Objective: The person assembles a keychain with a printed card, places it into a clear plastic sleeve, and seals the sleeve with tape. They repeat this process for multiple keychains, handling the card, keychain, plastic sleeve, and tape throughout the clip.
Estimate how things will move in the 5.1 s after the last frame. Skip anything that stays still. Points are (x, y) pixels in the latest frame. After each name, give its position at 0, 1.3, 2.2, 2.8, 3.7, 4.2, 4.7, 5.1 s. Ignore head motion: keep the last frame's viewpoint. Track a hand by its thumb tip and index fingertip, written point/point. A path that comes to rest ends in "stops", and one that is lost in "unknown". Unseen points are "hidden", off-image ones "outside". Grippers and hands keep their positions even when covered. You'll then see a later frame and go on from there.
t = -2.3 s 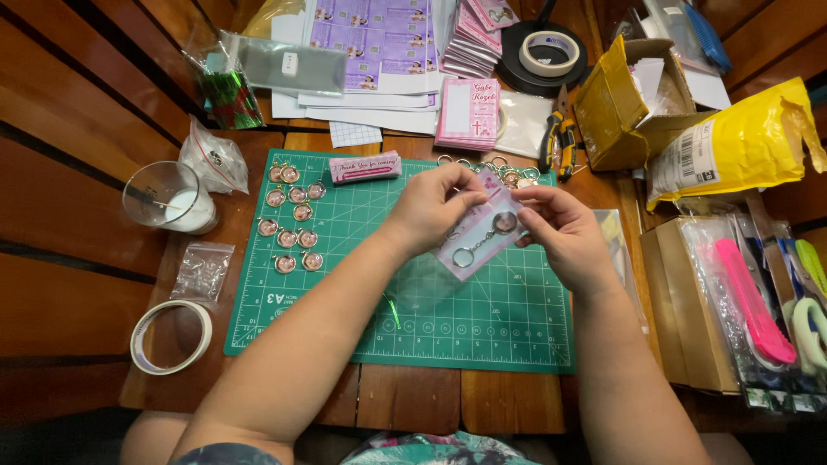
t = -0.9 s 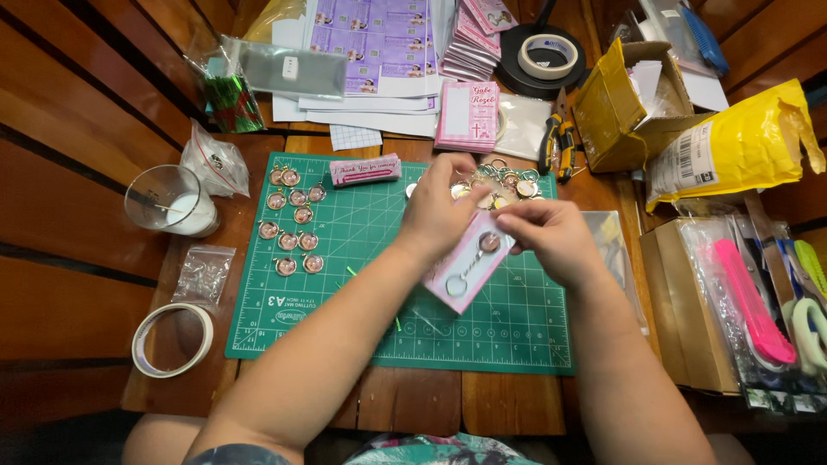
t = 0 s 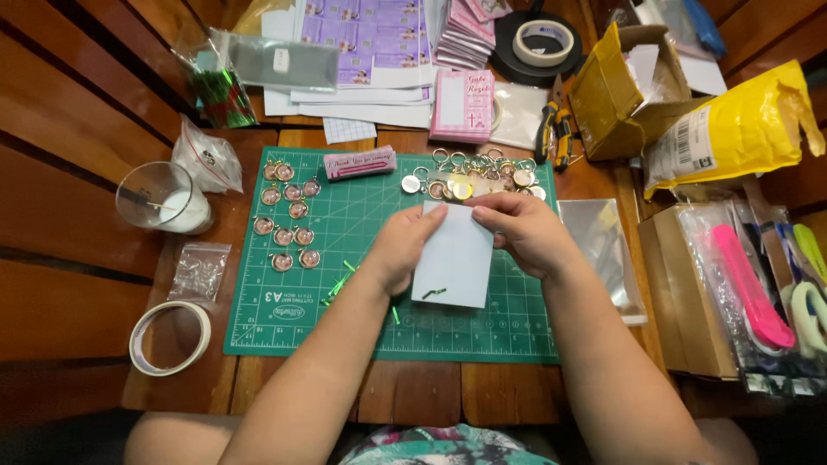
clear plastic sleeve with keychain card: (454, 254) (453, 266) (461, 268) (453, 275) (453, 266) (458, 256) (457, 261) (460, 253)
thin tape backing strip: (465, 182) (456, 191) (460, 197) (457, 200) (459, 191) (460, 173) (462, 187) (468, 178)
left hand: (448, 209)/(454, 218) (430, 206)/(438, 208) (440, 209)/(444, 211) (436, 207)/(439, 212) (433, 197)/(440, 203) (431, 195)/(446, 196) (434, 199)/(446, 199) (445, 200)/(453, 198)
right hand: (473, 209)/(468, 200) (480, 221)/(475, 216) (484, 223)/(480, 215) (480, 225)/(478, 223) (482, 216)/(483, 214) (479, 211)/(477, 199) (482, 213)/(480, 206) (475, 204)/(472, 203)

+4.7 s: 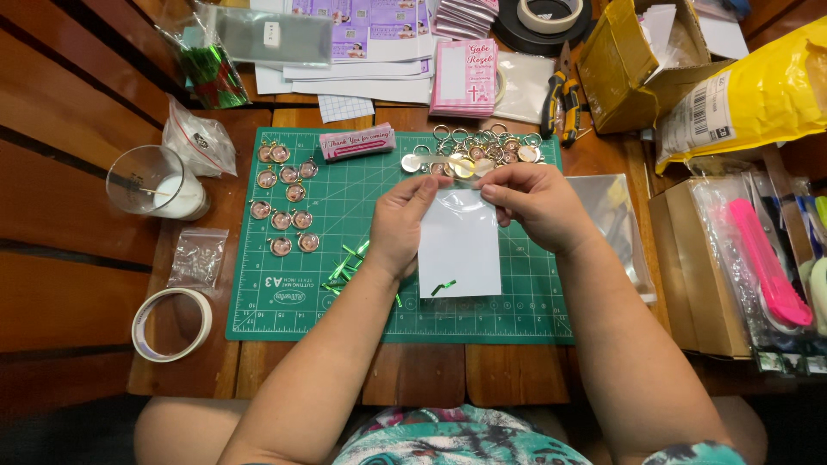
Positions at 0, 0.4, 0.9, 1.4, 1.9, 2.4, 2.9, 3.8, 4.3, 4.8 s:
clear plastic sleeve with keychain card: (459, 242) (462, 233) (469, 239) (467, 244) (460, 242) (461, 249) (463, 257) (460, 263) (462, 267) (458, 260)
thin tape backing strip: (463, 164) (469, 155) (466, 158) (465, 165) (462, 166) (470, 183) hidden hidden (480, 190) (510, 38)
left hand: (434, 178)/(447, 177) (445, 178)/(454, 176) (442, 185)/(447, 180) (439, 183)/(446, 185) (443, 179)/(458, 172) (456, 185)/(472, 176) (469, 191)/(483, 186) (465, 197)/(481, 188) (471, 207)/(489, 197) (440, 206)/(460, 193)
right hand: (484, 191)/(482, 184) (477, 181)/(474, 181) (484, 183)/(480, 180) (482, 189)/(480, 185) (485, 185)/(483, 185) (464, 179)/(463, 172) (479, 181)/(477, 178) (471, 188)/(471, 187) (490, 179)/(483, 183) (526, 50)/(520, 48)

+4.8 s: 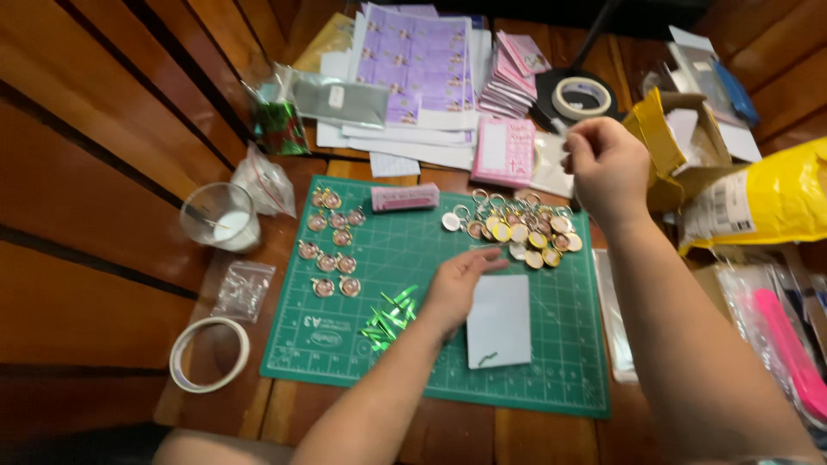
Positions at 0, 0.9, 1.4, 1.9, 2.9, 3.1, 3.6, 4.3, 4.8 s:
clear plastic sleeve with keychain card: (499, 318) (509, 338) stops
glossy white film sheet with grid backing: (394, 164) (395, 147) (395, 136) (435, 103) (553, 223) (568, 250) (542, 282) (547, 279) (540, 291)
left hand: (484, 265)/(504, 255) (498, 285)/(508, 278) (493, 269)/(511, 266) (491, 270)/(506, 263) (484, 269)/(502, 259) (480, 270)/(494, 259) (501, 277)/(465, 229) (482, 260)/(485, 254) (491, 270)/(485, 268)
right hand: (574, 139)/(569, 137) (378, 170)/(390, 172) (404, 119)/(398, 117) (493, 73)/(488, 72) (622, 222)/(606, 215) (632, 247)/(616, 240) (607, 272)/(588, 258) (625, 269)/(614, 262) (607, 274)/(595, 273)

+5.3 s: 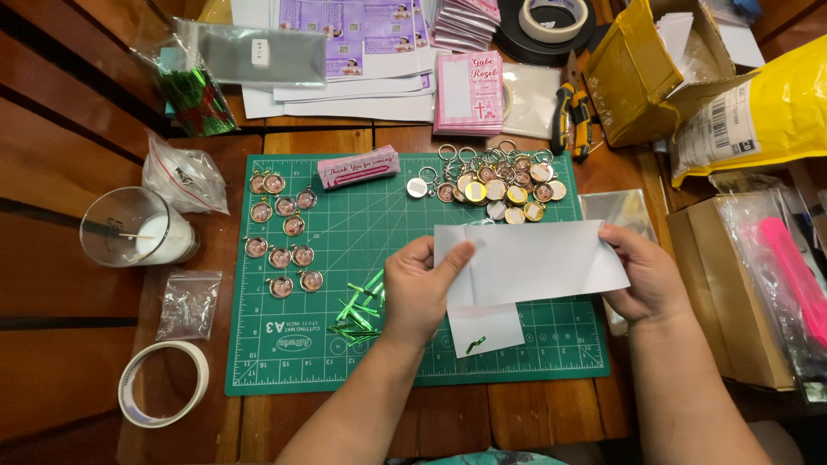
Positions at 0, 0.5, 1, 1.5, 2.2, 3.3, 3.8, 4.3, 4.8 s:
glossy white film sheet with grid backing: (529, 264) (537, 268) (530, 271) (525, 236) (525, 223) (529, 224) (528, 223) (527, 226) (527, 230)
left hand: (470, 247)/(468, 248) (494, 245)/(468, 196) (522, 222)/(534, 222) (556, 233)/(568, 218) (552, 243)/(558, 238) (550, 248)/(560, 251) stops
right hand: (601, 230)/(587, 230) (598, 228)/(579, 224) (574, 253)/(569, 224) (551, 244)/(554, 240) (554, 248)/(559, 238) (561, 250)/(556, 248) (563, 247)/(556, 248) (562, 251)/(554, 250) (556, 251)/(553, 251)

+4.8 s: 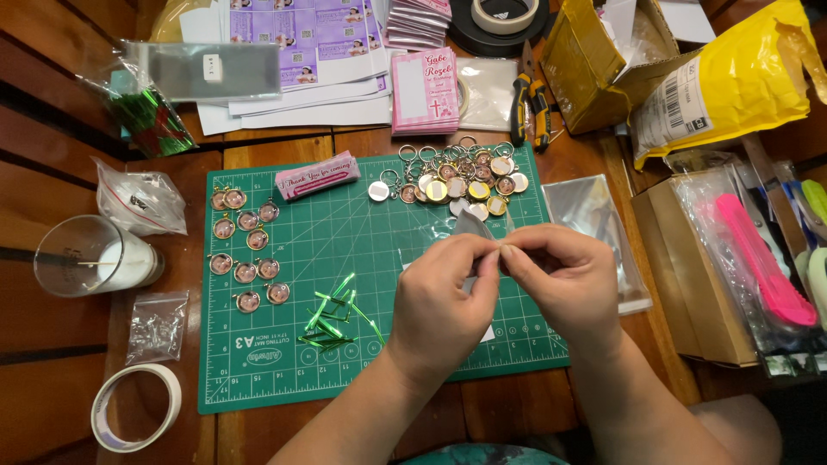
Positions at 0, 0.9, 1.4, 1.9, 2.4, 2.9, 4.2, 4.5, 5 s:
glossy white film sheet with grid backing: (470, 229) (477, 229) (492, 310) (448, 265) (249, 48) (179, 37) (185, 48) stops
left hand: (489, 251)/(499, 252) (495, 256)/(506, 245) (499, 255)/(495, 242) (394, 206)/(405, 193) (159, 32)/(161, 5) (129, 53)/(147, 50) (401, 302)/(405, 291) (402, 298)/(405, 286) (398, 295)/(401, 281)
right hand: (504, 247)/(500, 247) (507, 249)/(510, 244) (544, 253)/(548, 248) (600, 229)/(594, 223) (568, 255)/(564, 244) (555, 258)/(552, 246) (616, 35)/(592, 47) outside outside

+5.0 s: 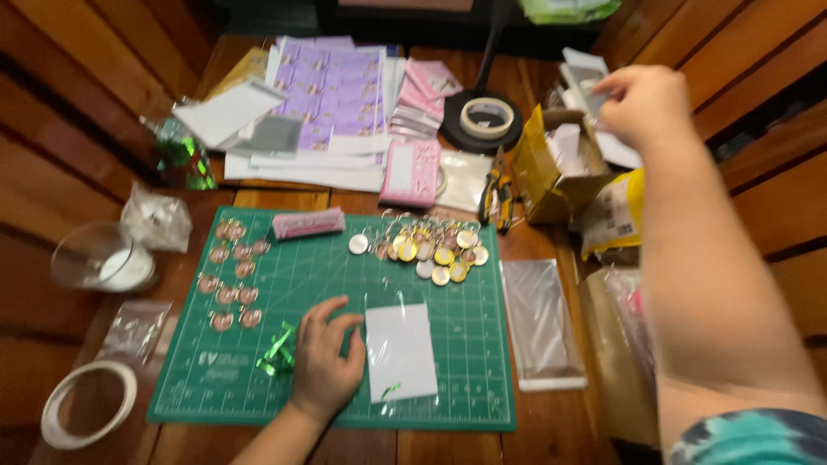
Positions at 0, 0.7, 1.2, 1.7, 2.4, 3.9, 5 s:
clear plastic sleeve with keychain card: (399, 350) (401, 352) (397, 340) (403, 324) (402, 327) (406, 327) (412, 340)
left hand: (354, 334)/(358, 320) (369, 316)/(358, 318) (378, 288)/(374, 289) (394, 277)/(404, 275) (387, 272)/(393, 269) (385, 282)/(395, 277) (379, 292)/(387, 285)
right hand: (616, 108)/(594, 90) (427, 310)/(431, 304) (426, 289)/(429, 293) (422, 283)/(420, 274) (425, 285)/(424, 277) (428, 283)/(430, 277) (439, 301)/(434, 291)

